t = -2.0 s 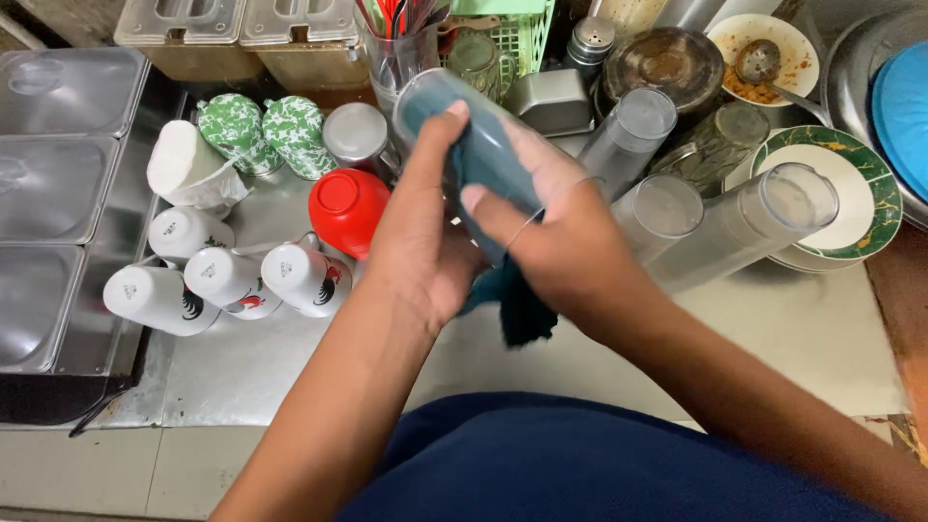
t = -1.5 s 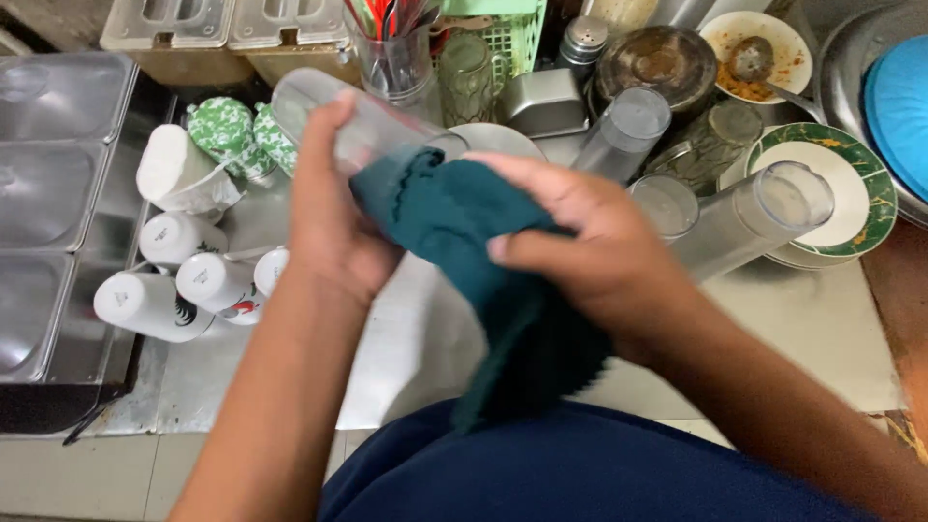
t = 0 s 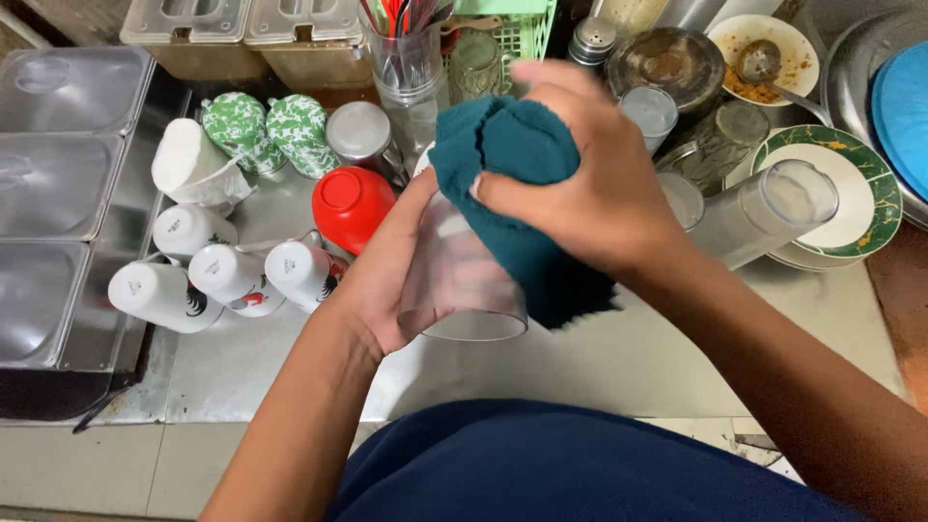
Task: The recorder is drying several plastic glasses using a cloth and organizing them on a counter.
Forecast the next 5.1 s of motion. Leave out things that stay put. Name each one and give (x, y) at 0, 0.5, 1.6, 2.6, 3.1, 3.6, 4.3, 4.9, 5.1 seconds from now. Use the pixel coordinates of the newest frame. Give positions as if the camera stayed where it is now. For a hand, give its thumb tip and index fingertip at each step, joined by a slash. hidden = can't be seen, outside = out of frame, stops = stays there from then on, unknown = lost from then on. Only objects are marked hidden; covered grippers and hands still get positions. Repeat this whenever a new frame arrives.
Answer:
dark teal cloth: (519, 196) (524, 202) (501, 233) (500, 227) (519, 236) (516, 230) (482, 252) (491, 224) (477, 244)
clear plastic glass: (471, 254) (460, 230) (454, 278) (453, 273) (462, 261) (460, 283) (439, 284) (458, 289) (441, 281)
left hand: (436, 165)/(505, 189) (426, 154)/(486, 180) (434, 185)/(489, 213) (428, 193)/(490, 223) (424, 197)/(473, 232) (443, 208)/(494, 224) (414, 198)/(474, 208) (446, 206)/(500, 221) (411, 198)/(475, 212)
right hand: (485, 193)/(509, 138) (490, 188)/(528, 107) (466, 242)/(490, 160) (466, 222)/(498, 142) (487, 221)/(509, 158) (485, 212)/(511, 150) (465, 278)/(488, 184) (460, 224)/(487, 141) (459, 247)/(484, 157)

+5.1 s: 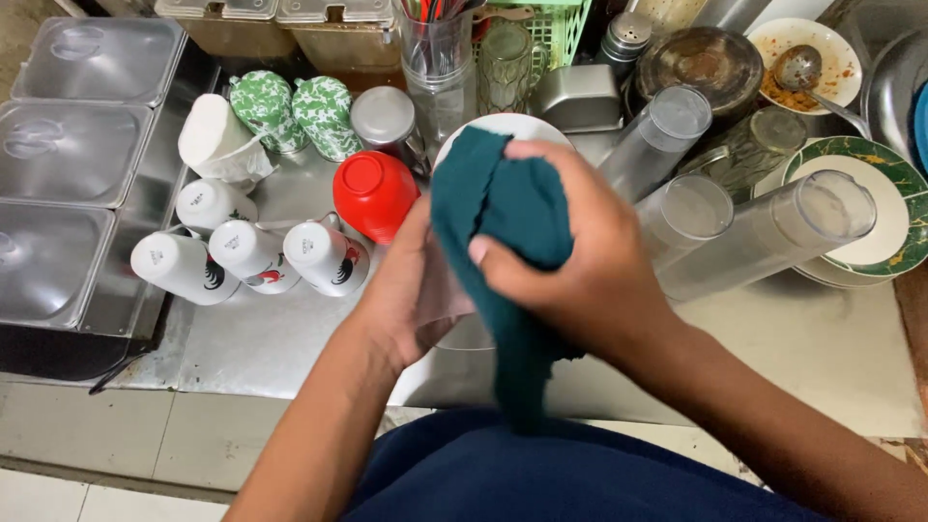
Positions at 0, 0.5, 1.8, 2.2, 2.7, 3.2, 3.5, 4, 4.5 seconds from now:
dark teal cloth: (508, 239) (501, 242) (505, 259) (521, 239) (526, 234) (522, 236) (544, 199) (574, 207) (589, 279)
clear plastic glass: (464, 276) (456, 291) (456, 302) (470, 291) (460, 277) (470, 287) (495, 290) (517, 312) (484, 320)
left hand: (442, 190)/(503, 208) (447, 194)/(508, 212) (444, 198)/(503, 205) (457, 201)/(507, 214) (448, 172)/(518, 195) (450, 204)/(504, 215) (471, 191)/(524, 216) (526, 208)/(554, 236) (552, 318)/(530, 270)
right hand: (488, 241)/(521, 152) (491, 260)/(523, 152) (488, 267)/(533, 166) (494, 242)/(548, 150) (504, 239)/(553, 148) (498, 236)/(547, 149) (504, 190)/(554, 127) (552, 148)/(579, 130) (546, 217)/(545, 197)

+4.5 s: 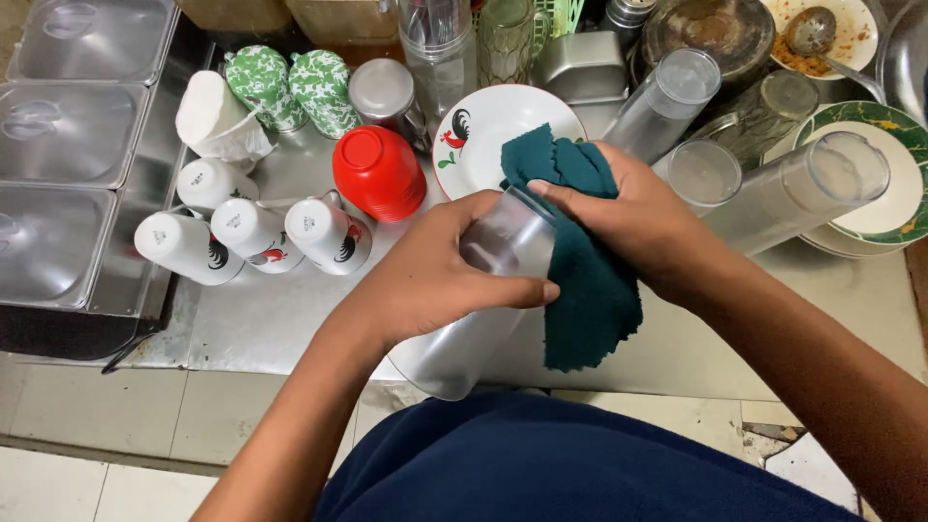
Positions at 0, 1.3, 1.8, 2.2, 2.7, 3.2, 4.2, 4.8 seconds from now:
dark teal cloth: (583, 254) (578, 225) (594, 218) (585, 216) (588, 225) (596, 154) (595, 119) (588, 217)
clear plastic glass: (476, 297) (472, 265) (489, 264) (485, 247) (496, 266) (514, 228) (492, 216) (423, 191)
left hand: (543, 294)/(522, 246) (532, 273)/(513, 232) (549, 276)/(528, 230) (534, 238)/(521, 207) (551, 270)/(529, 234) (558, 256)/(531, 208) (545, 220)/(523, 184) (347, 151)/(393, 168)
right hand: (539, 190)/(538, 170) (548, 193)/(558, 173) (562, 183)/(574, 158) (570, 163)/(569, 159) (545, 174)/(563, 149) (553, 164)/(582, 121) (553, 123)/(567, 95) (553, 181)/(555, 162)

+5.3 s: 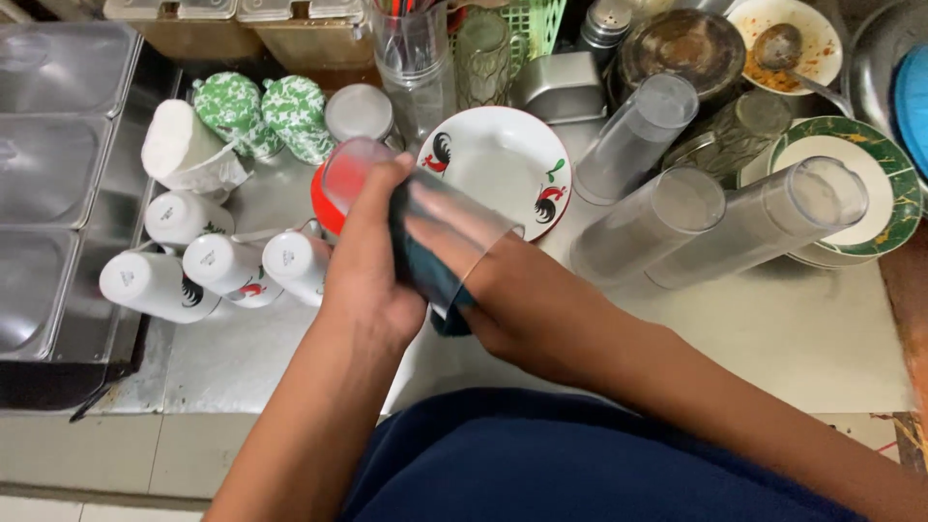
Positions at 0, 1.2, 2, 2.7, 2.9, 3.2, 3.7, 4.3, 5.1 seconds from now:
dark teal cloth: (428, 254) (527, 329) stops
clear plastic glass: (418, 225) (373, 225) (751, 160) (655, 205) stops
clear plastic glass: (618, 157) (618, 157) (618, 157) (618, 157) (608, 178) (652, 130) (409, 164) (211, 319) (176, 331)
clear plastic glass: (642, 126) (642, 126) (642, 126) (642, 126) (624, 146) (687, 91) (522, 115) (285, 301) (454, 116)
left hand: (396, 158)/(414, 167) (342, 197)/(364, 202) (753, 226)/(749, 98) (577, 251)/(534, 149) (482, 228)/(432, 169) (438, 216)/(398, 172) (336, 122)/(373, 112) (175, 296)/(232, 325) (19, 375)/(71, 395)
right hand: (460, 296)/(401, 226) (547, 293)/(551, 279) (702, 247)/(784, 155) (659, 108)/(676, 47) (608, 155)/(616, 96) (678, 101)/(693, 47) (609, 68)/(582, 59) (340, 358)/(336, 276) (518, 134)/(507, 121)

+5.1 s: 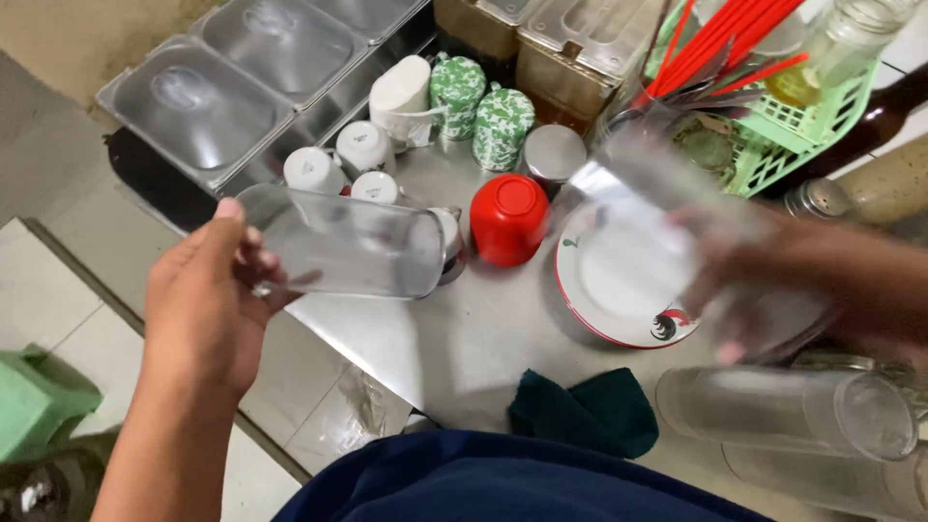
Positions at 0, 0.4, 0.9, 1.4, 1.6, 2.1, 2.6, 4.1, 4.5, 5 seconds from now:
dark teal cloth: (583, 412) (583, 412) (583, 412) (583, 412) (559, 395) (559, 386) (445, 304) (819, 300) (739, 264) (694, 381)
clear plastic glass: (341, 244) (206, 292) (298, 308) (306, 301) (320, 294) (314, 303) (397, 283) (648, 321) (604, 246) (595, 225)
clear plastic glass: (660, 210) (724, 257) (779, 297) (795, 282) stops
left hand: (238, 211)/(259, 249) (190, 226)/(253, 248) (245, 252)/(322, 252) (235, 241)/(350, 256) (242, 239)/(342, 260) (249, 248)/(345, 274) (378, 235)/(424, 240) (600, 345)/(600, 300) (584, 215)/(583, 220) (548, 162)/(595, 204)

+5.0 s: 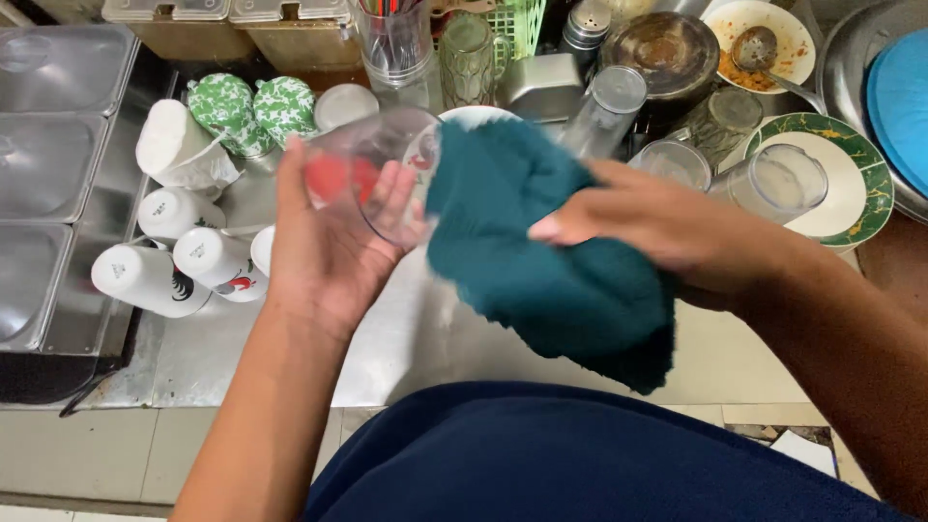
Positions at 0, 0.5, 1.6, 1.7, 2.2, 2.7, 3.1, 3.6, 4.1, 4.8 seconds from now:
dark teal cloth: (544, 246) (464, 201) (415, 230) (413, 225) (419, 165) (424, 184) (434, 172) (433, 175) (437, 121) (463, 233)
clear plastic glass: (374, 171) (401, 187) (420, 206) (421, 210) (442, 169) (446, 183) (452, 172) (455, 174) (451, 128) (471, 236)
left hand: (285, 142)/(372, 151) (329, 148)/(388, 153) (404, 150)/(426, 166) (410, 152)/(428, 167) (446, 121)/(459, 138) (386, 95)/(421, 115) (412, 88)/(439, 109) (401, 81)/(427, 107) (400, 33)/(439, 49) (432, 169)/(443, 174)
right hand: (551, 227)/(517, 203) (476, 235)/(472, 156) (438, 280)/(399, 207) (440, 282)/(408, 198) (456, 189)/(438, 134) (443, 243)/(422, 137) (480, 169)/(445, 139) (438, 231)/(433, 116) (494, 127)/(461, 107) (502, 219)/(476, 202)

